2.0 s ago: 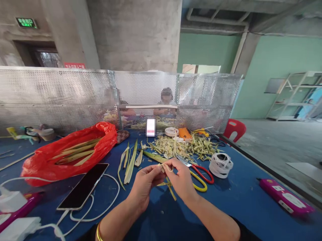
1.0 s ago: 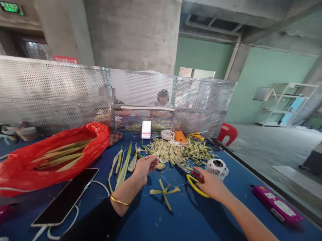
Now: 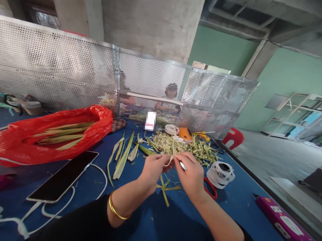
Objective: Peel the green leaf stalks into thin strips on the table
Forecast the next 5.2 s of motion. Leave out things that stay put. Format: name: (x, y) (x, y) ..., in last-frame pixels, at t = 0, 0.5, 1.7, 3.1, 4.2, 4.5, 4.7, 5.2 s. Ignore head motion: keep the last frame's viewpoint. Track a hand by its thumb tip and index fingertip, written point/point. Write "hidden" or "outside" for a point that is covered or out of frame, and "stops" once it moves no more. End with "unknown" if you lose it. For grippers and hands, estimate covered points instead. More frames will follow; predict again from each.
scissors with red and yellow handles: (205, 180) (205, 180) (205, 180) (196, 171) (180, 171) (182, 171) (186, 169) (241, 212)
pale knotted leaf strip: (171, 159) (169, 159) (175, 157) (163, 156) (164, 159) (164, 159) (165, 155) (169, 157)
left hand: (172, 154)/(174, 161) (173, 154)/(174, 159) (174, 155)/(173, 158) (162, 149)/(162, 151) (163, 154)/(165, 156) (164, 153)/(165, 155) (162, 150)/(162, 153) (173, 154)/(169, 158)
right hand: (177, 159)/(173, 158) (176, 162)/(171, 157) (176, 157)/(175, 159) (194, 183)/(189, 169) (177, 180)/(174, 167) (176, 180)/(173, 173) (180, 176)/(177, 169) (250, 222)/(231, 211)

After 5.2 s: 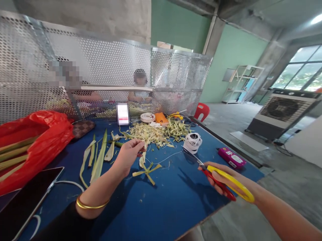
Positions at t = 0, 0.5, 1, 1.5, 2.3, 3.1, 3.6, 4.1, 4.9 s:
scissors with red and yellow handles: (203, 167) (194, 165) (187, 159) (189, 162) (186, 164) stops
woven leaf dragonfly: (147, 172) (147, 172) (147, 172) (147, 172) (147, 172) (147, 172) (147, 172) (147, 172) (144, 165)
pale knotted leaf strip: (144, 145) (155, 156) hidden hidden (137, 157) (137, 159) (145, 158) (146, 158) hidden
thin white string: (169, 157) (168, 158) (164, 157) (161, 161) (151, 164) (164, 149) hidden hidden hidden
left hand: (147, 141)/(145, 147) (157, 157)/(153, 160) (156, 162)/(154, 167) (146, 140)/(145, 144) (137, 153)/(137, 158) (139, 154)/(139, 159) (146, 158)/(147, 159) (145, 157)/(147, 157) (141, 165)/(139, 169)
right hand: (210, 171)/(201, 169) (194, 159)/(194, 171) (185, 156)/(188, 167) (189, 167)/(191, 162) (150, 162)/(151, 161) (170, 141)/(168, 142) (145, 163)/(147, 160) (147, 160)/(148, 164) (153, 165)/(156, 169)

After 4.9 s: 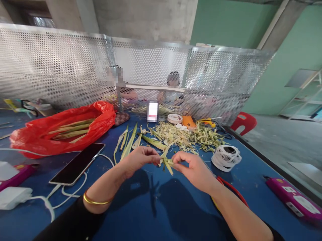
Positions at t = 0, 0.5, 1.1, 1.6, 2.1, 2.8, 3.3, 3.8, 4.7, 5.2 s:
woven leaf dragonfly: (166, 161) (168, 154) (167, 160) (170, 163) (169, 160) (166, 162) (172, 160) (172, 160) (173, 163) (174, 164)
left hand: (162, 160)/(159, 163) (165, 152)/(165, 158) (169, 159)/(170, 162) (170, 166)/(174, 163) (171, 160)/(173, 164) (174, 163)/(174, 167) (173, 165)/(175, 163) (176, 163)/(173, 160) (173, 163)/(173, 161) (170, 162)/(173, 164)
right hand: (174, 165)/(177, 169) (178, 160)/(177, 164) (179, 157)/(178, 161) (175, 163)/(178, 168) (176, 162)/(176, 163) (174, 160)/(176, 165) (175, 158)/(177, 163) (174, 158)/(173, 160) stops

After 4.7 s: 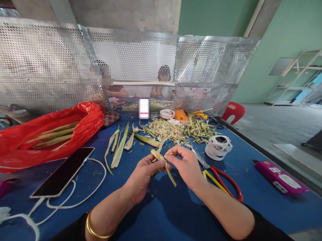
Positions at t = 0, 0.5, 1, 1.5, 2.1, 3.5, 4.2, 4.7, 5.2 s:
woven leaf dragonfly: (164, 161) (164, 163) (165, 161) (163, 162) (164, 161) (160, 161) (162, 162) (154, 157) (155, 157)
left hand: (166, 160)/(167, 158) (164, 159)/(166, 161) (167, 160)/(169, 162) (165, 160)/(166, 165) (165, 159)/(166, 163) (163, 162)/(163, 168) (167, 163)/(166, 166) (157, 155)/(156, 160) (159, 155)/(158, 159)
right hand: (167, 155)/(167, 158) (167, 156)/(167, 159) (168, 155)/(167, 158) (167, 155)/(167, 157) (167, 156)/(168, 162) (167, 160)/(163, 159) (166, 162)/(168, 166) (188, 157)/(186, 159) (182, 151)/(181, 153)

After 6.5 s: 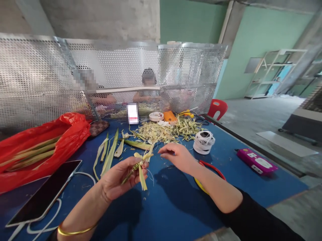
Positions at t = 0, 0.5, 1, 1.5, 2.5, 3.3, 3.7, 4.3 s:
woven leaf dragonfly: (140, 165) (147, 165) (149, 165) (149, 163) (155, 170) (149, 164) (154, 165) (150, 162)
thin white string: (151, 177) (153, 175) (155, 165) (157, 156) (157, 166) hidden hidden hidden
left hand: (143, 162)/(144, 162) (148, 165)/(150, 166) (149, 164)/(151, 166) (150, 161)/(149, 164) (158, 174)/(158, 176) (152, 168)/(154, 169) (155, 168)/(157, 169) (150, 165)/(153, 166)
right hand: (162, 155)/(159, 155) (155, 162)/(157, 164) (156, 160)/(158, 165) (160, 153)/(165, 158) (161, 159)/(159, 165) (156, 169)/(154, 176) (155, 163)/(160, 167) (157, 166)/(155, 172)

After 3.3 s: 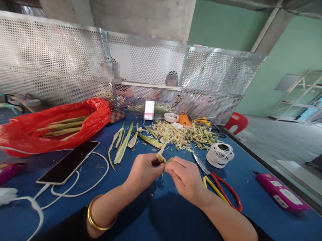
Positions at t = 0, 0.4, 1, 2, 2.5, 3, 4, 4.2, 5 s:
woven leaf dragonfly: (163, 161) (168, 164) (164, 159) (160, 157) (161, 157) (169, 165) (170, 172) (171, 179) (162, 185)
left hand: (164, 166)/(166, 167) (169, 167)/(171, 168) (164, 163)/(166, 164) (163, 159)/(162, 159) (162, 162)/(164, 164) (172, 168)/(172, 168) (168, 172)/(167, 176) (166, 177)/(168, 177) (157, 179)/(157, 187)
right hand: (170, 168)/(167, 174) (169, 161)/(172, 167) (171, 165)/(168, 170) (171, 166)/(169, 171) (171, 169)/(170, 176) (171, 159)/(173, 164) (171, 161)/(172, 166) (170, 164)/(169, 168) (169, 177)/(166, 183)

